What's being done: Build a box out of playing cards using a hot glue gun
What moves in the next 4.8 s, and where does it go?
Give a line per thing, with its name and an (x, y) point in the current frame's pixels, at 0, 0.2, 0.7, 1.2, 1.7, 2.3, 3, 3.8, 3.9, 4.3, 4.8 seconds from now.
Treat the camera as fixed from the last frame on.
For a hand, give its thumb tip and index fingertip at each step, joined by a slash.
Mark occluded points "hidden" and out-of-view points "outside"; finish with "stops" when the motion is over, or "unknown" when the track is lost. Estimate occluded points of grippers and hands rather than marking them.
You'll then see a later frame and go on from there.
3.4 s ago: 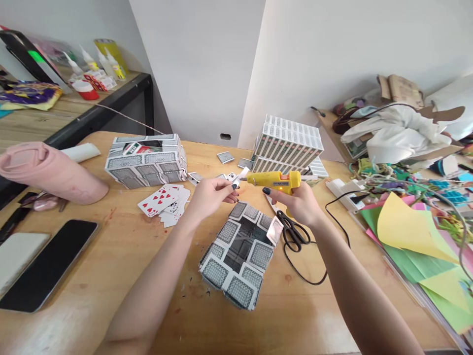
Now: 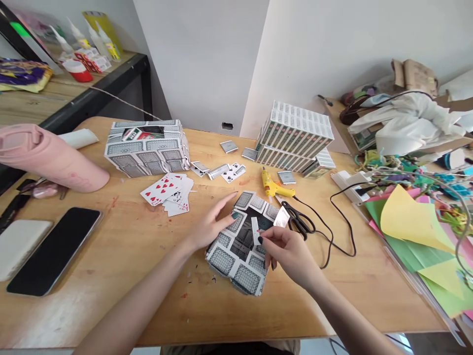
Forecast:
unfinished playing-card box: (244, 243) (245, 242) (248, 228) stops
folded card strip: (256, 231) (257, 228) (249, 203) (243, 229) (243, 233) (242, 230) (243, 228) hidden hidden hidden hidden
left hand: (236, 216)/(239, 195) (245, 210)/(258, 191) (223, 200)/(227, 185) (224, 227)/(215, 202) (225, 225)/(218, 201) stops
right hand: (260, 243)/(259, 245) (261, 239)/(260, 241) (261, 212)/(256, 213) (250, 237)/(248, 239) (243, 236)/(245, 236) (248, 234)/(240, 231) (247, 226)/(240, 229) (237, 226)/(230, 228) (236, 226)/(229, 226) (232, 223)/(225, 221) (231, 221)/(226, 221)

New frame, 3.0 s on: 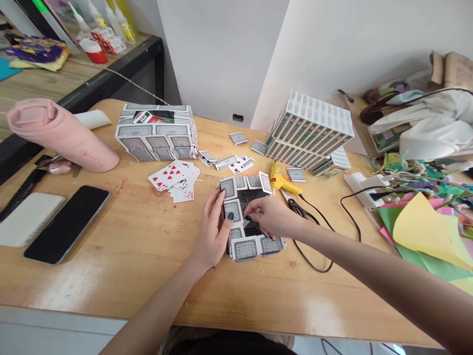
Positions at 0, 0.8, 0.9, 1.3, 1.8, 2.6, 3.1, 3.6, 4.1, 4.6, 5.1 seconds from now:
right hand: (250, 220)/(243, 221) (239, 218)/(233, 219) (239, 218)/(231, 217) (235, 214)/(228, 212) (234, 212)/(230, 212) (242, 205)/(236, 211) (236, 213)/(237, 215) (240, 214)/(240, 214) (240, 213)/(239, 215) (241, 224)/(239, 215) (238, 230)/(235, 221)

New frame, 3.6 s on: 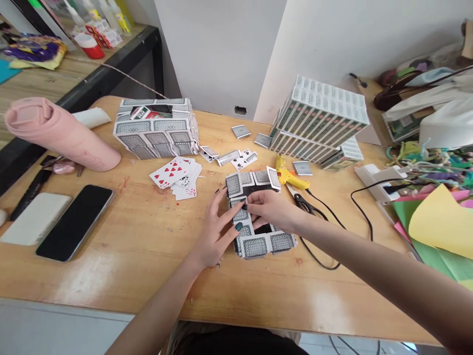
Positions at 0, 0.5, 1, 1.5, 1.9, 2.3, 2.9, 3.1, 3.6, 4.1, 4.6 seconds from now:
left hand: (237, 226)/(243, 203) (238, 223)/(243, 206) (238, 221)/(242, 206) (223, 221)/(235, 203) (220, 218)/(232, 203) (230, 228)/(246, 226) (235, 189)/(238, 173) (236, 194)/(240, 178) (240, 199)/(242, 182) (226, 191)/(234, 179) (222, 174)/(223, 163)
right hand: (244, 211)/(244, 212) (244, 210)/(243, 213) (245, 222)/(243, 212) (241, 228)/(239, 218) (242, 219)/(251, 214) (275, 182)/(280, 196) (282, 187)/(279, 191) (291, 164)/(283, 175) (255, 160)/(246, 157) (253, 168)/(250, 160) (258, 164)/(252, 155)

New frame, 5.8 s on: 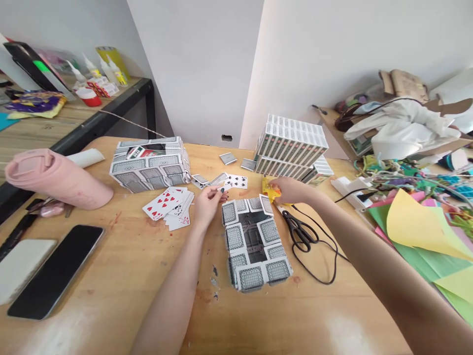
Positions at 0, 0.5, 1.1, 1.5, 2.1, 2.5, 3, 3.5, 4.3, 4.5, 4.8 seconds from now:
yellow hot glue gun: (271, 189) (283, 177) (252, 173) (251, 174) (256, 169) (252, 175) (266, 171) (270, 190) stops
folded card strip: (221, 187) (220, 184) (222, 184) (220, 184) (220, 184) (220, 184) (218, 184) (218, 185) (238, 172) (268, 152) (259, 221)
left hand: (223, 191)/(224, 190) (223, 189)/(223, 188) (224, 190)/(225, 192) (225, 189)/(225, 193) (225, 188)/(226, 193) (224, 189)/(225, 193) (224, 189)/(224, 192) (222, 190)/(224, 192) (225, 190)/(228, 190) (226, 197)/(231, 193) (233, 211)/(237, 197)
right hand: (279, 197)/(271, 189) (284, 189)/(282, 188) (251, 182)/(257, 192) (249, 181)/(259, 194) (254, 175)/(265, 188) (250, 182)/(262, 192) (265, 179)/(269, 183) (280, 197)/(274, 184) (248, 166)/(246, 169) (279, 147)/(275, 151) (265, 210)/(264, 217)

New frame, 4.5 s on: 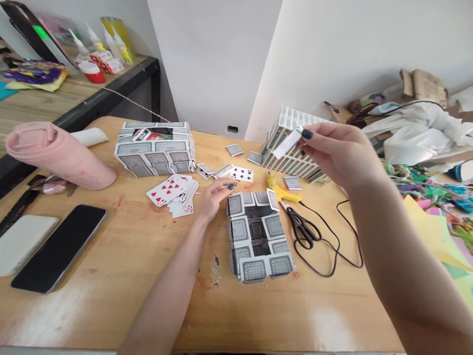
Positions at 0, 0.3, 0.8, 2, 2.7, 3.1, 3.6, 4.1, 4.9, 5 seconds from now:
folded card strip: (287, 144) (267, 215) (257, 220) (252, 211) (250, 211) hidden hidden hidden hidden hidden
left hand: (233, 188)/(238, 185) (239, 203)/(244, 190) (237, 220)/(245, 205) (241, 225)/(247, 206) stops
right hand: (298, 140)/(293, 144) (274, 204)/(272, 212) (264, 213)/(262, 223) (254, 216)/(253, 225) (249, 213)/(244, 220) (250, 213)/(244, 212) (252, 216)/(249, 210) (247, 211)/(246, 210) stops

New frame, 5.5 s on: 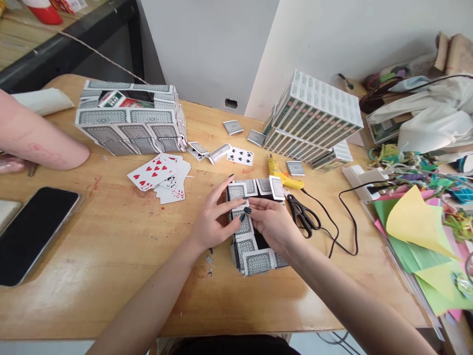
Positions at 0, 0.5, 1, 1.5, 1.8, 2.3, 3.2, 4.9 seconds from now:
yellow hot glue gun: (281, 175) (281, 175) (281, 175) (281, 175) (281, 175) (281, 175) (305, 162) (278, 167)
unfinished playing-card box: (260, 227) (260, 227) (261, 228) (262, 228) (261, 228) (254, 218) (258, 227) (254, 231)
left hand: (239, 217)/(247, 203) (237, 211)/(246, 206) (232, 204)/(239, 193) (231, 203)/(231, 181) (235, 205)/(230, 179) (219, 208)/(214, 190) (221, 202)/(221, 194) (242, 205)/(233, 171)
right hand: (240, 210)/(244, 202) (243, 211)/(245, 202) (237, 206)/(237, 203) (278, 200)/(266, 199) (305, 235)/(303, 222) (290, 230)/(288, 216) (301, 172)/(301, 169) (273, 180)/(271, 180)

